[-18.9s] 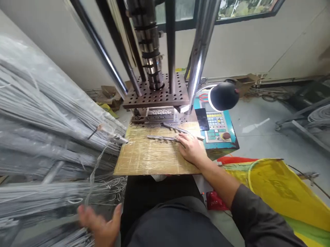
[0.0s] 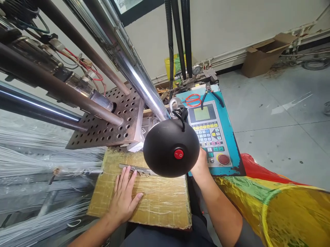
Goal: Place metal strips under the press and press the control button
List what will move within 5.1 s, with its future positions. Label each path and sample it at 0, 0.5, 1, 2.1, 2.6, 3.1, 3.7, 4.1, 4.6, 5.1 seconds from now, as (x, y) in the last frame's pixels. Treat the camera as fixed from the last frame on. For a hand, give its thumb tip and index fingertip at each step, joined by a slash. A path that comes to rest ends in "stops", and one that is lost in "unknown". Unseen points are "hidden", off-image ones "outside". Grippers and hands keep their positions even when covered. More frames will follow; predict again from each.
black smartphone: hidden (197, 179) (133, 203) (128, 197) (129, 197) (129, 197) (134, 190) (136, 189) stops
left hand: (138, 190)/(135, 172) (133, 195)/(126, 178) (116, 199)/(144, 186) (118, 189)/(140, 181) (122, 190)/(141, 181) (122, 188)/(143, 179) (118, 177)/(143, 180) (121, 177)/(144, 179) stops

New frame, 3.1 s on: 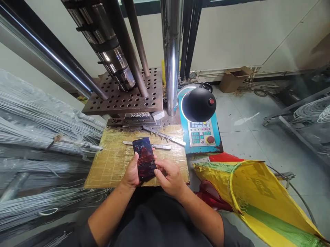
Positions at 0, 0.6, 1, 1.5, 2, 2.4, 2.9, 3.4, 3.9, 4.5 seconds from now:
left hand: (138, 152)/(152, 149) (130, 146)/(153, 149) stops
right hand: (157, 170)/(154, 164) (156, 168)/(153, 162) (156, 167)/(154, 160) (150, 177)/(147, 164) (148, 184)/(145, 163) (150, 183)/(150, 160) (152, 185)/(154, 155) (156, 179)/(158, 152) (154, 179)/(156, 152) (154, 180)/(155, 153)

